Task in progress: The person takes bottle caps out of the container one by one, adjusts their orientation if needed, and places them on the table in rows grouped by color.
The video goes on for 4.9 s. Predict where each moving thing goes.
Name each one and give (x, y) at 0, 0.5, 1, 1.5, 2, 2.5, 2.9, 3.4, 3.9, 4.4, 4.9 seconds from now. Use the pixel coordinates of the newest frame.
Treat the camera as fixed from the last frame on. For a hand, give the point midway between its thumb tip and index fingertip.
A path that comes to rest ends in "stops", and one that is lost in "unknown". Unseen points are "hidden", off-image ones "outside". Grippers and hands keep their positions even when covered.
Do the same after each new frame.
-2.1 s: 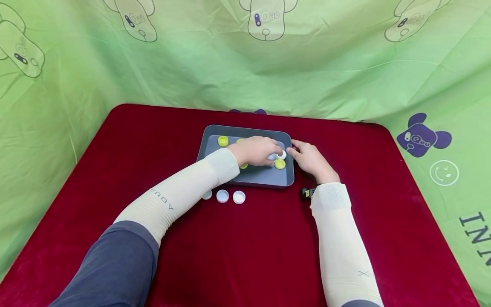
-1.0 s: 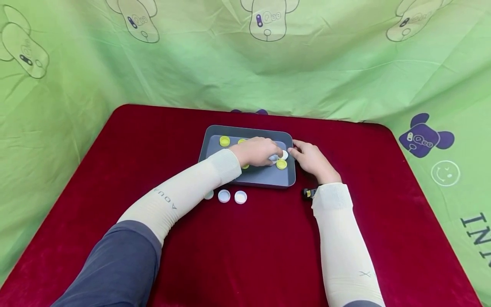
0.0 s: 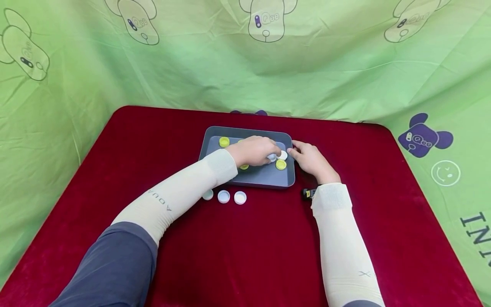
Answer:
white bottle cap: (272, 157) (271, 157) (270, 157) (269, 158) (267, 161) (266, 164) (264, 169) (263, 173) (263, 176) (261, 179) (259, 184)
left hand: (280, 160) (280, 159) (278, 159) (277, 161) (274, 163) (272, 167) (271, 171) (270, 174) (270, 178) (269, 180) (267, 183)

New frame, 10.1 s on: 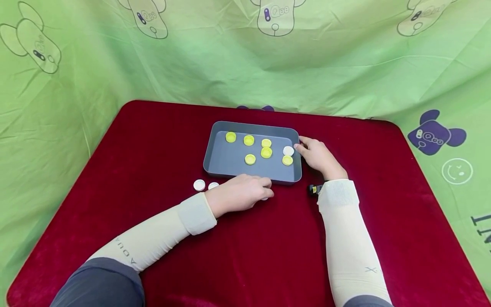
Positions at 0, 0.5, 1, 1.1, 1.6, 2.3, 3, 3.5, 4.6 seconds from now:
left hand: (271, 199) (270, 199) (272, 199) (272, 199) (271, 199) (268, 185) (270, 177) (274, 170) (288, 162)

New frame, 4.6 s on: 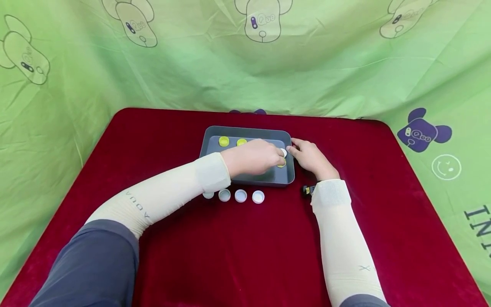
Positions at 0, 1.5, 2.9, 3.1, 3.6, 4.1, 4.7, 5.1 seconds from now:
white bottle cap: (284, 153) (284, 153) (281, 156) (281, 156) (279, 156) (278, 156) (275, 157) (274, 158)
left hand: (280, 164) (289, 156) (287, 158) (287, 158) (287, 158) (284, 158) stops

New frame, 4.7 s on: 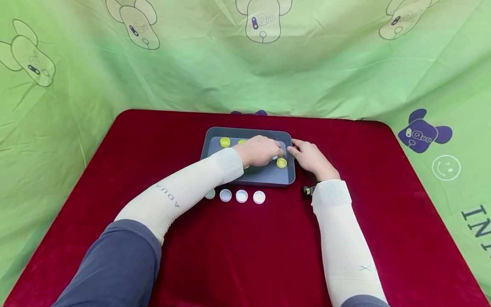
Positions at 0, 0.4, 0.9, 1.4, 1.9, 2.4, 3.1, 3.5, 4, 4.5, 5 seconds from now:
white bottle cap: (275, 157) (275, 158) (276, 158) hidden hidden hidden hidden hidden hidden (278, 192) (279, 195)
left hand: (283, 159) (283, 159) (284, 160) (283, 162) (279, 165) (278, 169) (278, 179) (282, 185) (285, 188) (284, 191) (286, 197)

